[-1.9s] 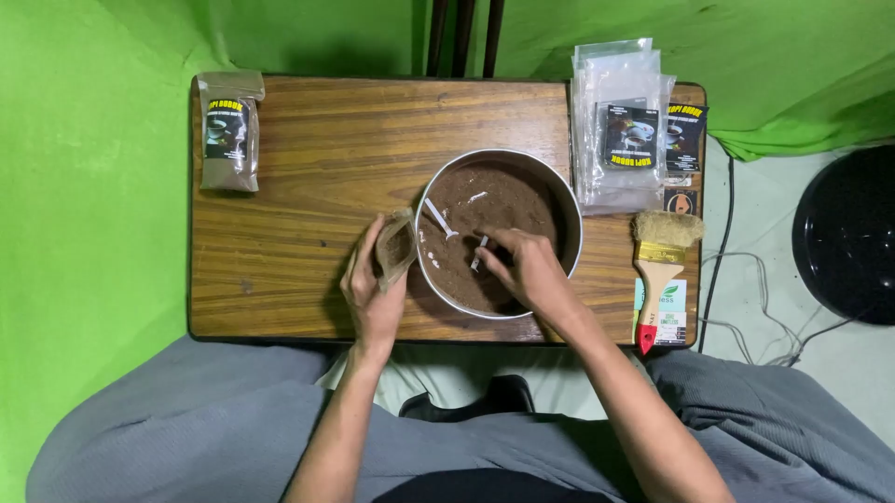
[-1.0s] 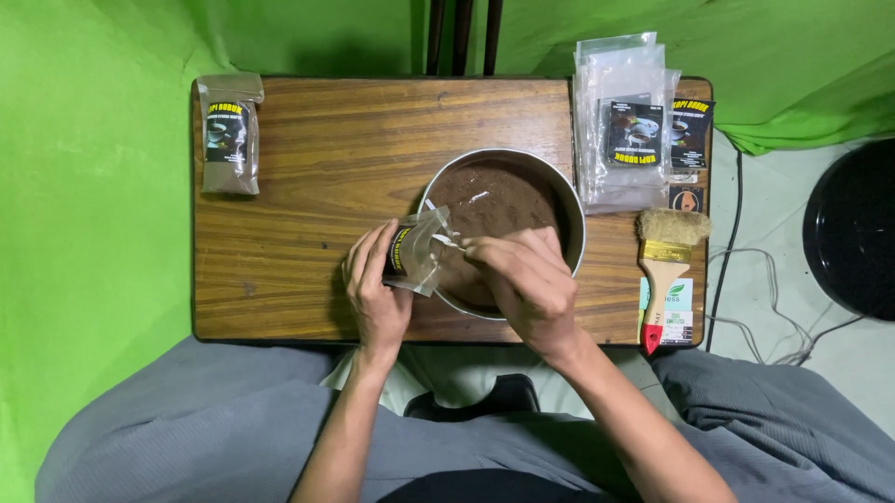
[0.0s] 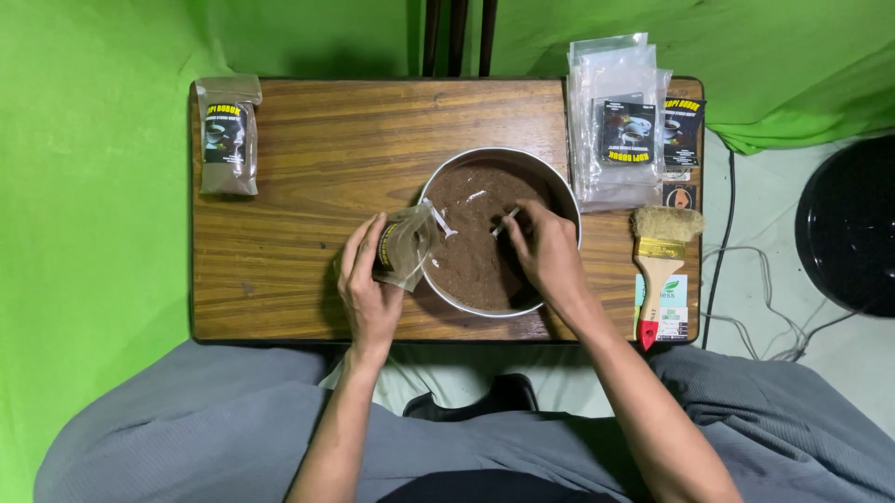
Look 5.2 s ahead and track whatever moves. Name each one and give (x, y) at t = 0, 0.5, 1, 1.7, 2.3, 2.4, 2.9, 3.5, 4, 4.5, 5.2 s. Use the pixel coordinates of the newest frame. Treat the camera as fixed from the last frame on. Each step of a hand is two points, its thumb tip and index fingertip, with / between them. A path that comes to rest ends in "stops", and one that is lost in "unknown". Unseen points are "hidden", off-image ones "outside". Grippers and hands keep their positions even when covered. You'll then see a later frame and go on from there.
clear coffee pouch with black label: (403, 247) (423, 250) (400, 247) (385, 253) (418, 254) (419, 254) (404, 258) (392, 253) (397, 253) (408, 250) (382, 235)
small white plastic spoon: (505, 222) (510, 214) (492, 228) (492, 231) (520, 215) (517, 215) (470, 238) (480, 247) (466, 263) (500, 217) (503, 208)
right hand: (509, 219)/(512, 204) (528, 210)/(530, 189) (520, 228)/(521, 226) (500, 229)/(499, 212) (536, 208)/(536, 185) (533, 207)/(536, 185) (490, 241)/(489, 235) (488, 245)/(484, 225) (470, 260)/(473, 240) (517, 211)/(518, 188) (532, 215)/(533, 203)

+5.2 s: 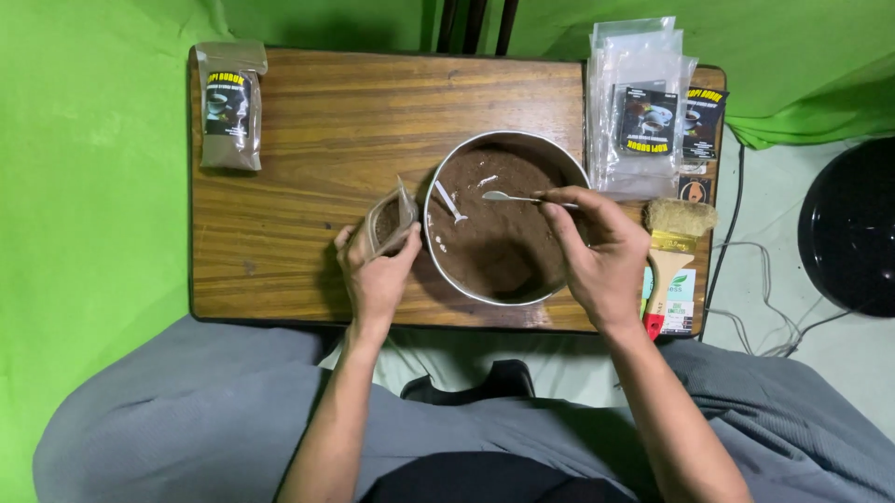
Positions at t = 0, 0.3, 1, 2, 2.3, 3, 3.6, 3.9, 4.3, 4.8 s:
clear coffee pouch with black label: (389, 222) (393, 238) (400, 243) (406, 246) (393, 245) (423, 250) (429, 250) (389, 260) (395, 253) (396, 249)
small white plastic spoon: (517, 198) (507, 215) (493, 229) (502, 230) (510, 221) (521, 223) (460, 244) (509, 227) (517, 218) (491, 219)
left hand: (420, 229)/(399, 217) (423, 232)/(402, 202) (418, 234)/(393, 202) (410, 239)/(394, 200) (420, 237)/(392, 212) (406, 248)/(403, 215) (408, 245)/(414, 213) (416, 245)/(390, 218) stops
right hand: (548, 207)/(549, 195) (517, 215)/(526, 188) (498, 228)/(500, 214) (529, 232)/(530, 226) (518, 222)/(522, 206) (530, 222)/(536, 205) (476, 251)/(467, 250) (536, 226)/(539, 221) (537, 219)/(540, 210) (498, 215)/(500, 204)

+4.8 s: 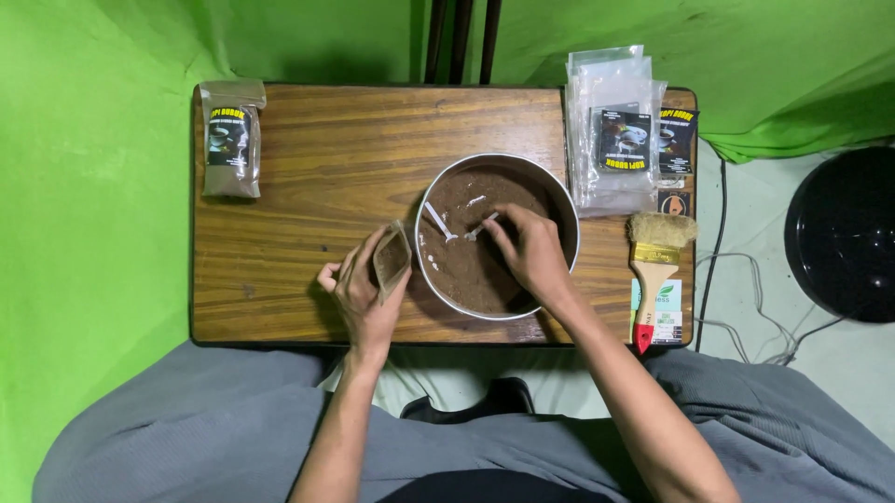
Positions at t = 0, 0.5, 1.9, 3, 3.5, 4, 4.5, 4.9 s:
clear coffee pouch with black label: (390, 258) (411, 260) (398, 256) (398, 252) (399, 256) (412, 258) (416, 251) (383, 258)
small white plastic spoon: (481, 226) (517, 210) (469, 234) (488, 234) (451, 247) (485, 246) (469, 225) (515, 208)
left hand: (411, 256)/(387, 230) (409, 260)/(395, 222) (419, 256)/(398, 225) (406, 253)/(390, 215) (417, 254)/(394, 222) (414, 269)/(394, 222) (417, 264)/(399, 215) (412, 249)/(385, 219)
right hand: (488, 222)/(490, 211) (530, 205)/(531, 193) (476, 229)/(477, 215) (519, 227)/(513, 226) (459, 243)/(456, 228) (496, 241)/(497, 225) (476, 224)/(477, 205) (543, 207)/(541, 199)

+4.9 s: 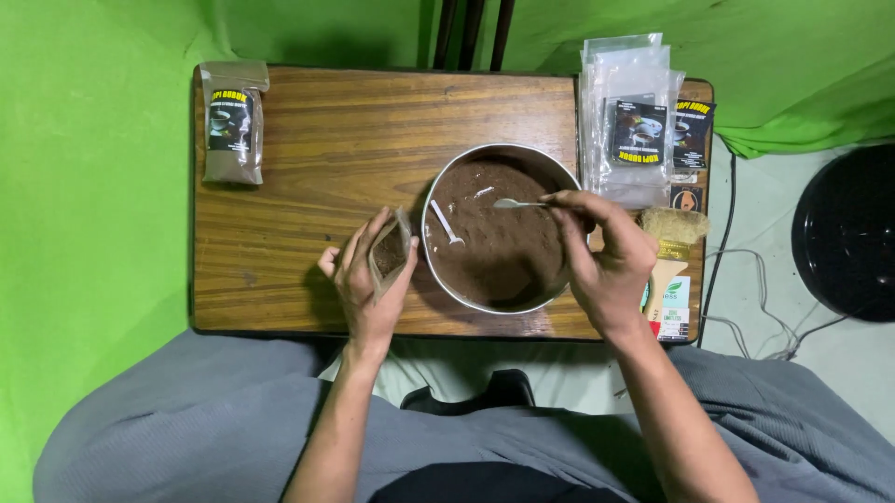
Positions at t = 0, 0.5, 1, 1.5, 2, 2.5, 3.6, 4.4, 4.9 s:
clear coffee pouch with black label: (389, 251) (386, 250) (403, 248) (413, 242) (418, 242) (429, 243) (395, 245) (433, 245) (407, 250)
small white plastic spoon: (526, 204) (493, 205) (489, 204) (500, 196) (527, 197) (467, 227) (520, 206) (525, 199) (503, 228)
left hand: (418, 243)/(392, 212) (413, 234)/(385, 214) (412, 239)/(387, 207) (418, 241)/(396, 205) (433, 252)/(397, 207) (443, 251)/(413, 205) (417, 237)/(397, 214) (415, 247)/(412, 211) (426, 248)/(400, 207)
right hand: (555, 203)/(554, 195) (502, 203)/(501, 188) (498, 198)/(501, 185) (507, 189)/(508, 183) (542, 189)/(540, 174) (475, 230)/(470, 221) (526, 204)/(521, 189) (538, 196)/(537, 171) (530, 228)/(530, 218)

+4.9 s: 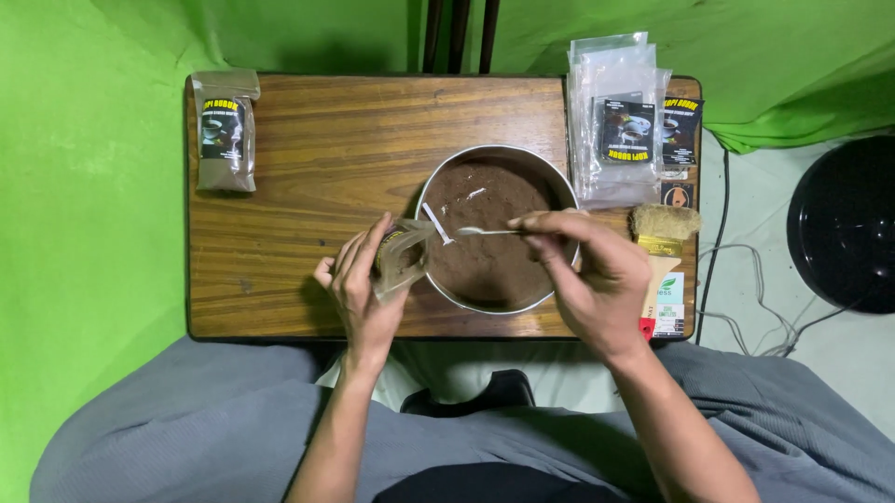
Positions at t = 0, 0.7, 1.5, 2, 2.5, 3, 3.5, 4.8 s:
clear coffee pouch with black label: (400, 256) (391, 250) (410, 248) (411, 232) (417, 237) (420, 232) (413, 232) (411, 243)
small white plastic spoon: (491, 232) (511, 216) (505, 226) (516, 232) (514, 239) (517, 239) (522, 237) (503, 249)
left hand: (419, 254)/(392, 214) (415, 252)/(393, 225) (424, 255)/(397, 220) (424, 246)/(403, 213) (428, 253)/(407, 219) (431, 250)/(412, 219) (426, 249)/(414, 210) (429, 246)/(402, 211)
right hand: (518, 231)/(517, 221) (522, 218)/(521, 204) (517, 225)/(517, 214) (525, 230)/(524, 218) (522, 238)/(522, 225) (527, 238)/(529, 225) (531, 234)/(534, 222) (505, 248)/(507, 232)

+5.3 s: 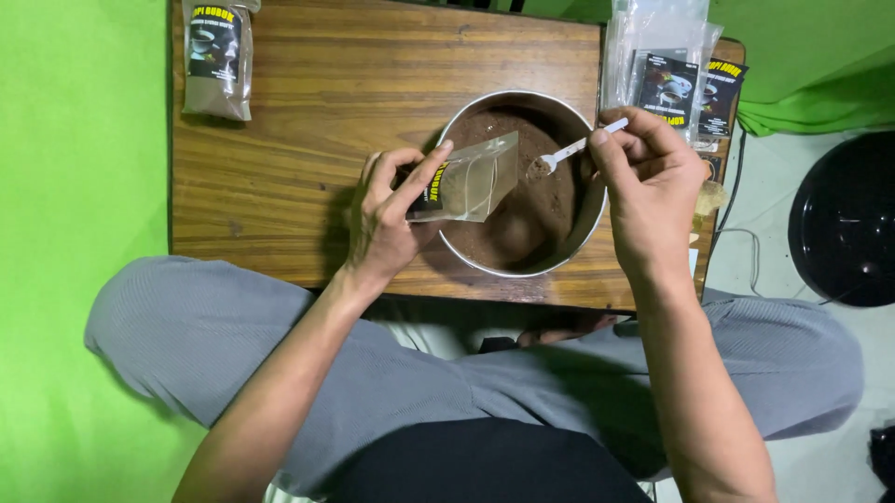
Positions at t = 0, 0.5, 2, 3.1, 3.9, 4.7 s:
clear coffee pouch with black label: (459, 183) (451, 184) (405, 190) (434, 202) (393, 189) (413, 191)
small white plastic spoon: (576, 147) (529, 173) (508, 165) (477, 183) (511, 149) (513, 166)
left hand: (460, 198)/(448, 149) (468, 206)/(448, 146) (425, 196)/(402, 158) (423, 219)/(425, 167) (417, 187)/(391, 155) (416, 206)/(399, 151)
right hand: (603, 138)/(610, 113) (560, 170)/(571, 154) (521, 159)/(526, 140) (490, 187)/(481, 182) (521, 138)/(516, 120) (527, 154)/(530, 133)

